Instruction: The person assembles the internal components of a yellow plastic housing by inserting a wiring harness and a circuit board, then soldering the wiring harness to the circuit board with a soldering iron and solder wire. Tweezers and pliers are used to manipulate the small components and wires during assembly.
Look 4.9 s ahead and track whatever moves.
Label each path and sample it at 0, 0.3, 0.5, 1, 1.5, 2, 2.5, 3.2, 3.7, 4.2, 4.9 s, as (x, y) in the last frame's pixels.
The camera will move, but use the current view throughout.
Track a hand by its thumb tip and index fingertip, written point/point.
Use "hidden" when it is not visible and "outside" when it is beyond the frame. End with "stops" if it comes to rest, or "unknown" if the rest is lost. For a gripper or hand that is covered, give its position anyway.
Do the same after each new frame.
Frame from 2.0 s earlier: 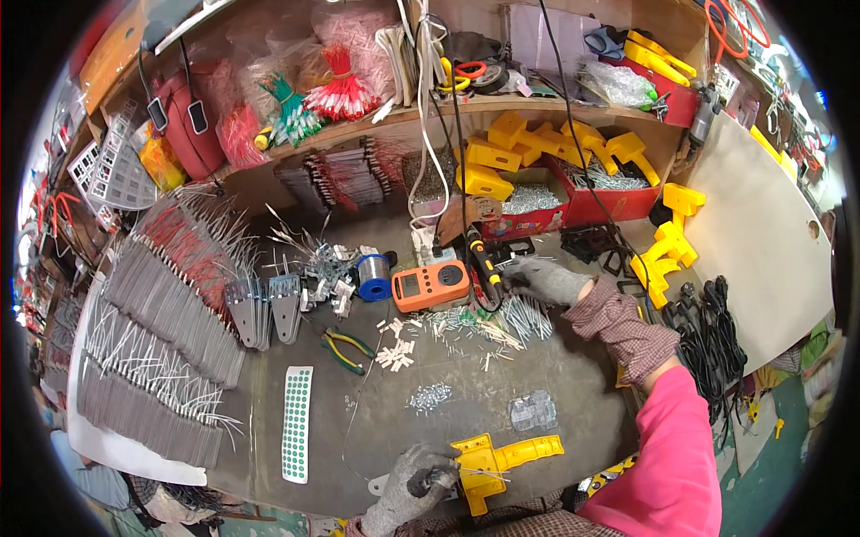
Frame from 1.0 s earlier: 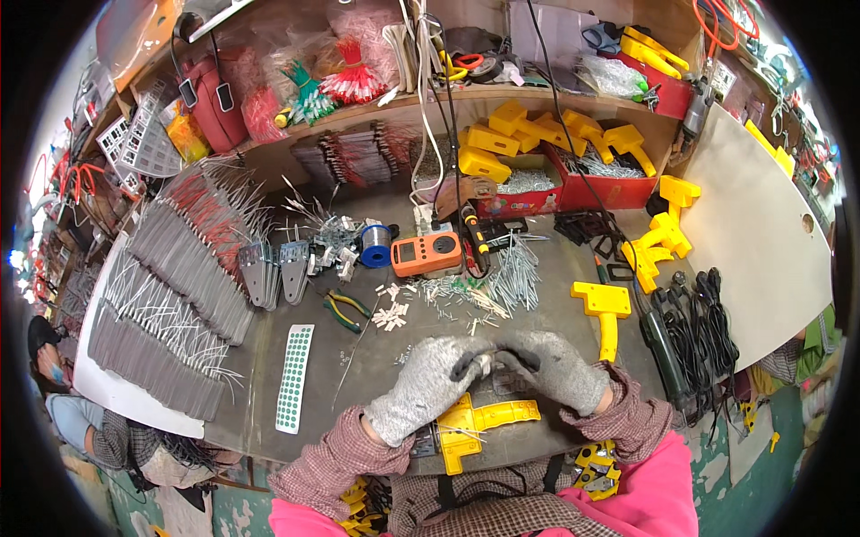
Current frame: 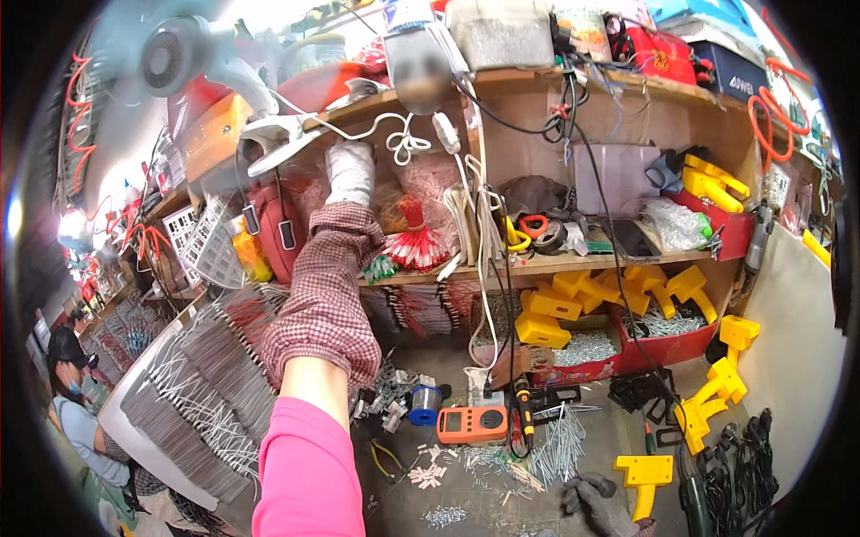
thin red lead wire: hidden hidden hidden hidden hidden hidden hidden (546, 528) outside outside outside
left hand: (364, 153)/(359, 154) (373, 160)/(371, 153) (368, 172)/(361, 160) (358, 181)/(363, 173) (465, 330)/(470, 309) outside (506, 458)/(514, 438) outside outside/(423, 536) outside outside
right hand: (579, 484)/(568, 488) (581, 479)/(570, 482) (575, 488)/(568, 485) (581, 475)/(573, 487) (585, 480)/(580, 480) outside (524, 431)/(534, 417) (516, 536)/(515, 531) outside outside outside

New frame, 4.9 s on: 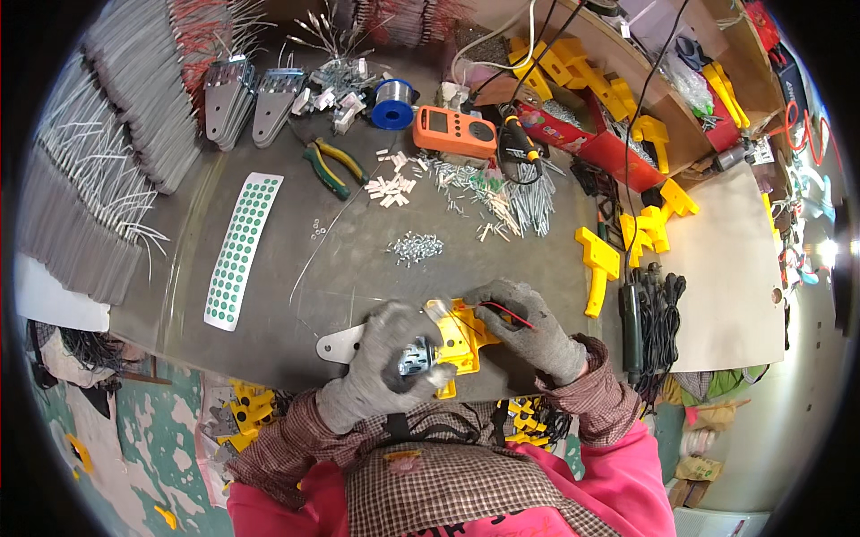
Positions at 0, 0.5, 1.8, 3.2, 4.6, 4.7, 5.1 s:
yellow plastic housing with metal plate: (456, 340) (442, 340) (500, 349) (473, 346) (591, 362) stops
thin red lead wire: (504, 311) (478, 324) hidden hidden hidden hidden hidden
bundle of red wires with green tips: hidden hidden hidden hidden (565, 239) (582, 223) (574, 218)
left hand: (444, 369)/(442, 310) (406, 327)/(388, 268) (461, 391)/(479, 322) (436, 319)/(425, 292) (527, 207)/(554, 208) (514, 183)/(551, 196) (531, 201)/(533, 196)
right hand: (481, 311)/(474, 304) (472, 321)/(462, 305) (467, 371)/(482, 326) (514, 217)/(507, 212) (574, 231)/(566, 210) (598, 220)/(590, 198) (588, 214)/(574, 192)

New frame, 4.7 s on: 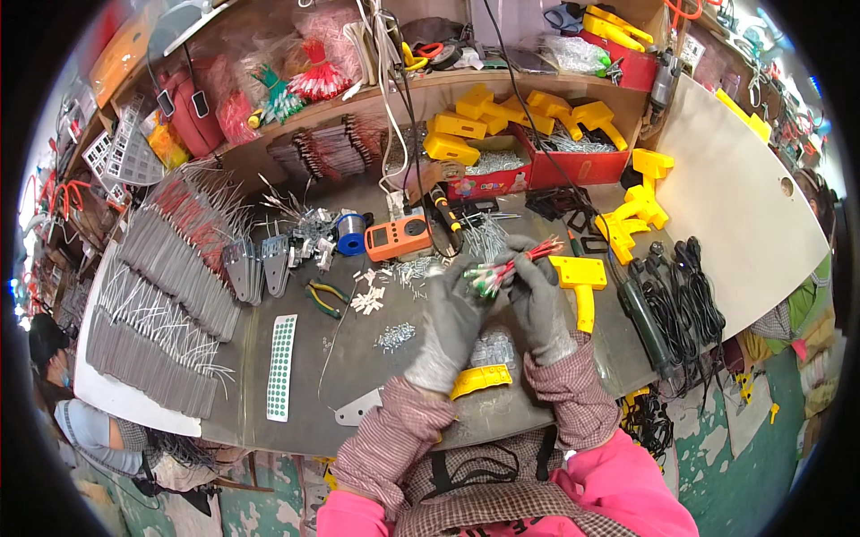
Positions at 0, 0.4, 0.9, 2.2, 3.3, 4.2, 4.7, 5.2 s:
yellow plastic housing with metal plate: (464, 384) (464, 384) (464, 384) (464, 384) (431, 396) (435, 397) (432, 402) (423, 398)
thin red lead wire: hidden hidden hidden hidden hidden (434, 350) (435, 340) (413, 349)
bundle of red wires with green tips: (511, 267) (513, 263) (494, 279) (475, 236) hidden hidden hidden hidden
left hand: (434, 266)/(476, 258) (459, 272)/(470, 263) (471, 284)/(473, 268) (472, 249)/(473, 229) (405, 408)/(407, 374) (428, 418)/(440, 399) (423, 413)/(440, 394) (391, 366)/(388, 346)
right hand: (521, 257)/(511, 241) (524, 253)/(507, 240) (487, 273)/(478, 257) (487, 245)/(483, 249) (533, 321)/(527, 315) (429, 369)/(428, 363) (427, 354)/(418, 350) (415, 355)/(415, 353)

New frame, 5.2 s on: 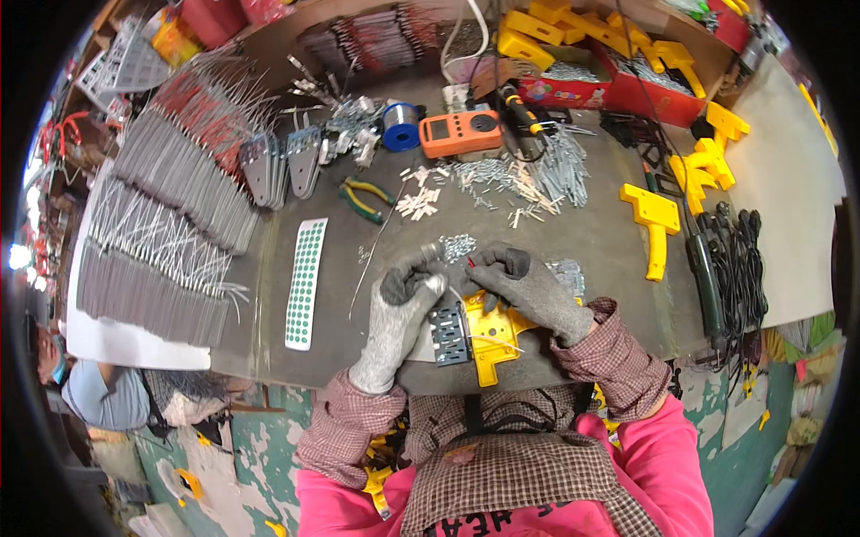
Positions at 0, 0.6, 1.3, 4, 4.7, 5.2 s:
thin red lead wire: (472, 266) (448, 286) (472, 284) (464, 296) (464, 293) (460, 287)
left hand: (445, 286)/(443, 260) (445, 285)/(427, 250) (446, 288)/(433, 260) (450, 300)/(444, 322) (405, 178)/(393, 167) (429, 311)/(429, 301)
right hand: (476, 274)/(472, 271) (466, 292)/(462, 286) (461, 298)/(460, 285) (463, 311)/(463, 299) stops

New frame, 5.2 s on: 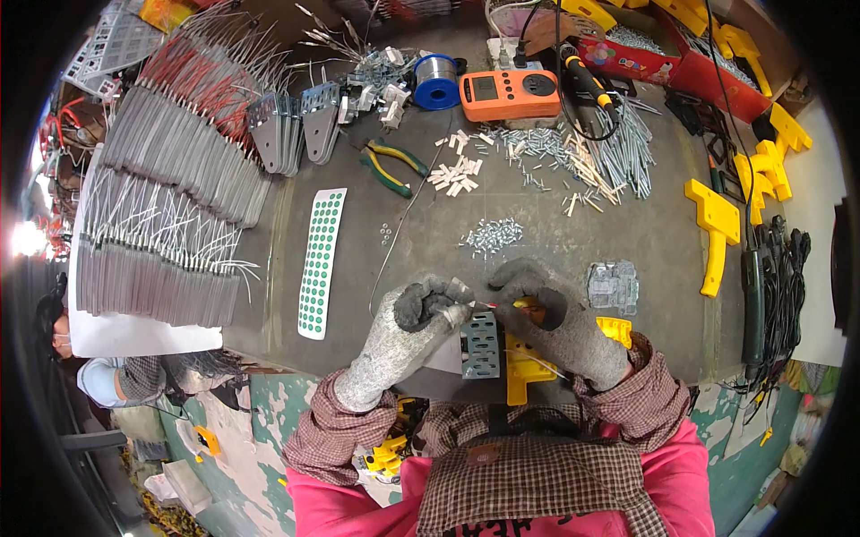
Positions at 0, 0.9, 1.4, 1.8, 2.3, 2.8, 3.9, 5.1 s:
yellow plastic housing with metal plate: (521, 358) (521, 358) (521, 358) (537, 345) (523, 344) (538, 328) (540, 326) (517, 345)
thin red lead wire: (504, 306) (516, 319) (528, 317) (523, 314) (516, 313) stops
coiled black power cord: hidden hidden hidden hidden hidden hidden (713, 184) (667, 191)
small white insulating sleeve: (474, 305) (493, 322) (497, 307) stops
left hand: (462, 311)/(462, 297) (485, 325)/(491, 308) (477, 285)/(477, 301) (479, 282)/(467, 298) (519, 154)/(507, 144) (554, 210)/(569, 200) (452, 316)/(457, 304) (524, 238)/(527, 221)
right hand: (501, 320)/(501, 306) (510, 323)/(504, 300) (514, 322)/(517, 310) (549, 281)/(544, 269) (587, 353)/(583, 318) (592, 326)/(588, 297) (703, 205)/(709, 187) (544, 245)/(540, 231)

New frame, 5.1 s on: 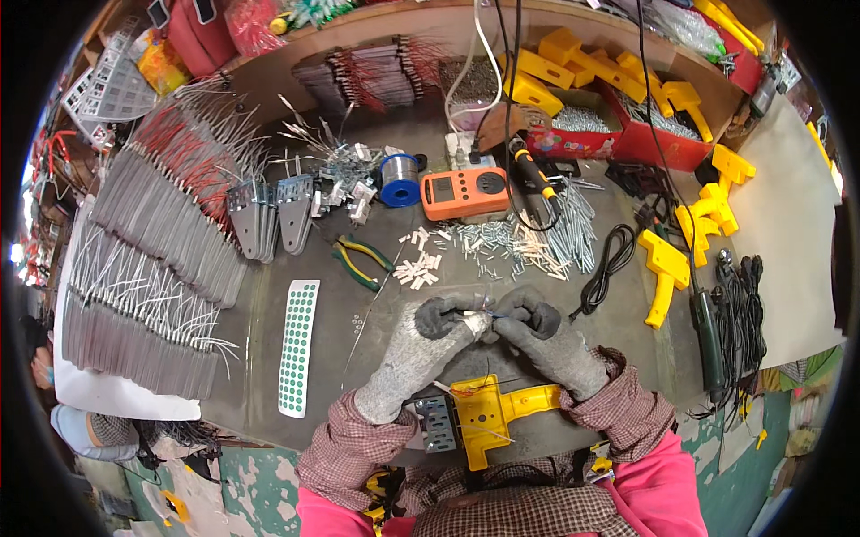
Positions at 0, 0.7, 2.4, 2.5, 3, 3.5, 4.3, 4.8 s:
small white insulating sleeve: (470, 314) (476, 318) (489, 330) (488, 330) (489, 325) (478, 323) hidden hidden
left hand: (481, 323)/(483, 307) (467, 326)/(473, 306) (475, 345)/(484, 324) (474, 345)/(484, 325) (477, 337)/(478, 318) (481, 331)/(480, 316) (492, 346)/(490, 325) (480, 325)/(480, 323)
right hand: (499, 327)/(496, 315) (505, 331)/(497, 322) (503, 331)/(502, 331) (503, 331)/(501, 329) (509, 331)/(506, 318) (507, 332)/(503, 321) (509, 340)/(494, 292) (497, 349)/(485, 331)

